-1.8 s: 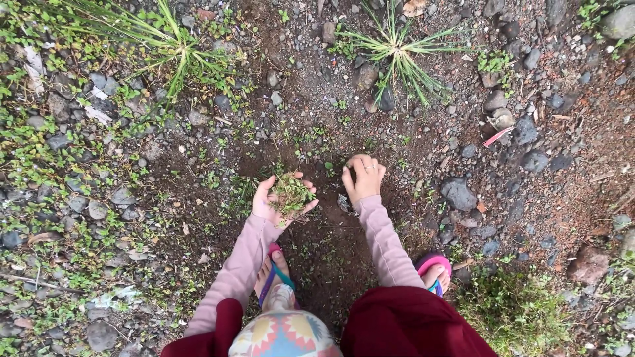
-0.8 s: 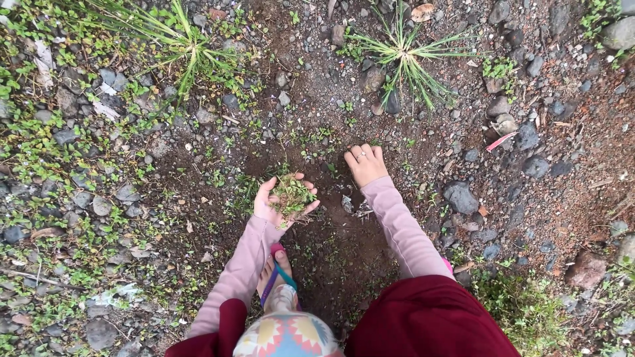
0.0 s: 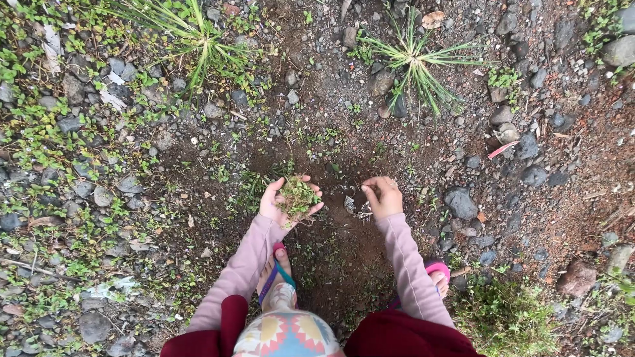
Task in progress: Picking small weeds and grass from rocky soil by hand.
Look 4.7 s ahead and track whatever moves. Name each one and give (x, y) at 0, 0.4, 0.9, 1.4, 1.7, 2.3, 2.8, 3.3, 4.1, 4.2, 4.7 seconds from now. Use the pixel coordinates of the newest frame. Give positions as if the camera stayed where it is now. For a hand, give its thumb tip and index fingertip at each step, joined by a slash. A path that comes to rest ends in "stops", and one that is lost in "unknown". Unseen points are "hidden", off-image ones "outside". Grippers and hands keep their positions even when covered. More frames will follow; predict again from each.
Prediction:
bunch of pulled green weeds: (297, 196) (306, 197) (298, 196) (295, 197) (292, 195) (295, 192) (255, 200) (265, 195) (291, 189) (291, 189) (307, 191)
left hand: (282, 179)/(309, 179) (294, 177)/(320, 178) (284, 176)/(312, 174) (282, 175)/(309, 173) (278, 175)/(305, 172) (281, 172)/(305, 169) (232, 183)/(261, 175) (246, 178)/(273, 171) (276, 169)/(304, 167) (276, 170)/(303, 168) (293, 170)/(322, 170)
right hand: (363, 188)/(366, 187) (334, 185)/(332, 177) (351, 162)/(352, 157) (351, 155)/(354, 156) (365, 149)/(363, 150) (305, 205)/(301, 185) (282, 150)/(291, 147) (334, 147)/(337, 154) (392, 147)/(393, 144) (388, 146)/(389, 143) (364, 123)/(365, 114)

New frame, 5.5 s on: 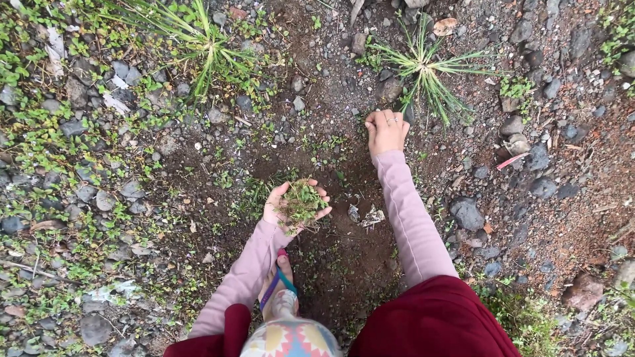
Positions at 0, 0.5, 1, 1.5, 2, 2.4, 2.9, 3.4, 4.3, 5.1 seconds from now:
left hand: (288, 183)/(316, 182) (289, 185)/(317, 184) (288, 185)/(316, 184) (294, 171)/(320, 170) (286, 178)/(314, 175) (285, 181)/(312, 178) (280, 179)/(303, 177) (277, 179)/(305, 175) (279, 180)/(306, 177) (289, 176)/(312, 175)
right hand: (365, 123)/(370, 123) (360, 118)/(363, 117) (369, 103)/(374, 104) (324, 179)/(321, 162) (362, 131)/(365, 126) (370, 122)/(373, 122) (302, 221)/(299, 204) (338, 152)/(341, 144) (365, 129)/(364, 129) (308, 216)/(306, 202)

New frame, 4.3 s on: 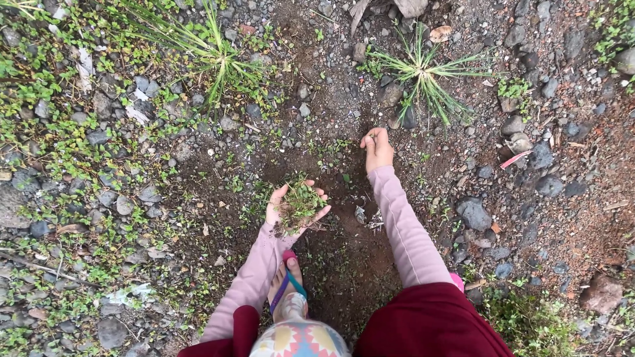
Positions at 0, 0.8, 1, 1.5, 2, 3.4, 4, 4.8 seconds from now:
bunch of pulled green weeds: (301, 204) (305, 206) (310, 204) (304, 206) (298, 209) (332, 193) (427, 200) outside
left hand: (288, 186)/(313, 182) (297, 183)/(319, 181) (300, 184)/(325, 182) (294, 187)/(319, 184) (286, 189)/(311, 185) (324, 170)/(349, 168) (433, 174)/(456, 183) outside/(580, 353)
right hand: (369, 136)/(368, 136) (316, 219)/(314, 206) (343, 174)/(344, 166) (352, 150)/(360, 146) (355, 147)/(364, 156) (354, 202)/(357, 187) (468, 271)/(477, 262) outside

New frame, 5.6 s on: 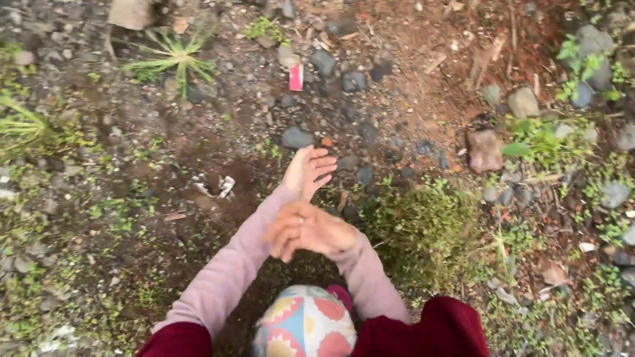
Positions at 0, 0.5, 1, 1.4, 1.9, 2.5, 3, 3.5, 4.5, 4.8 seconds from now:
left hand: (311, 147)/(326, 152) (220, 199)/(231, 197) (216, 248)/(223, 244) (230, 252)/(232, 250) (265, 254)/(267, 251) (262, 259)/(264, 255) (271, 253)/(270, 248) (342, 240)/(342, 236) (116, 296)/(120, 283) (170, 313)/(166, 307)
right hand: (319, 215)/(277, 216) (252, 191)/(251, 183) (258, 215)/(256, 206) (293, 259)/(310, 254) (293, 254)/(298, 256) (282, 231)/(285, 230) (275, 242)/(280, 240) (357, 227)/(366, 229) (175, 297)/(183, 283) (215, 280)/(202, 274)

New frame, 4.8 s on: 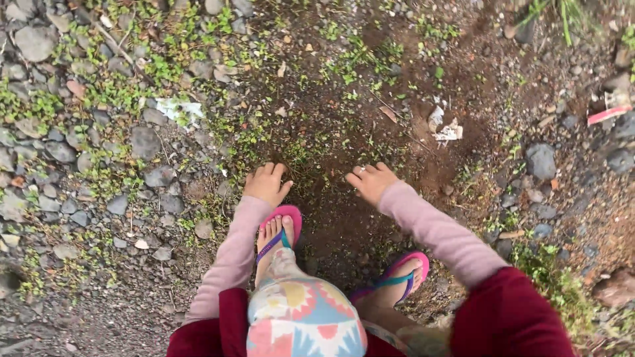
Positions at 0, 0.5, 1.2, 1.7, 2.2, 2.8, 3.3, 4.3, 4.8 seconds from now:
left hand: (291, 183)/(285, 172) (301, 169)/(308, 159) (233, 139)/(230, 136) (256, 136)/(255, 135) (275, 124)/(262, 130) (261, 144)/(259, 146) (280, 137)/(261, 125) (266, 140)/(252, 135) (270, 130)/(265, 132)
right hand: (359, 196)/(352, 180) (333, 169)/(332, 155) (309, 166)/(305, 157) (323, 171)/(319, 163) (319, 172)/(315, 166) (321, 178)/(316, 173) (317, 183)/(313, 178) (319, 185)/(314, 180) (325, 185)/(320, 179)

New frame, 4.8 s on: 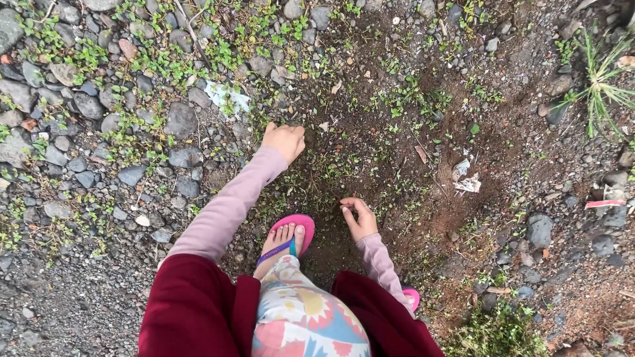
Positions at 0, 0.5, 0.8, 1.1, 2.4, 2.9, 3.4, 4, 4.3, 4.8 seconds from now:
left hand: (305, 141)/(298, 142) (235, 69)/(242, 78) (261, 123)/(245, 128) (295, 161)/(283, 141) (258, 178)/(249, 172) (263, 172)/(252, 161) (265, 165)/(260, 169) (265, 163)/(262, 168) (265, 161)/(262, 166) (157, 95)/(116, 75)
right hand: (345, 207)/(342, 201) (347, 208)/(344, 202) (336, 198)/(333, 193) (305, 183)/(301, 176) (260, 158)/(275, 151) (300, 148)/(307, 156) (289, 141)/(295, 126) (311, 181)/(315, 187) (336, 176)/(334, 188) (259, 138)/(271, 99)

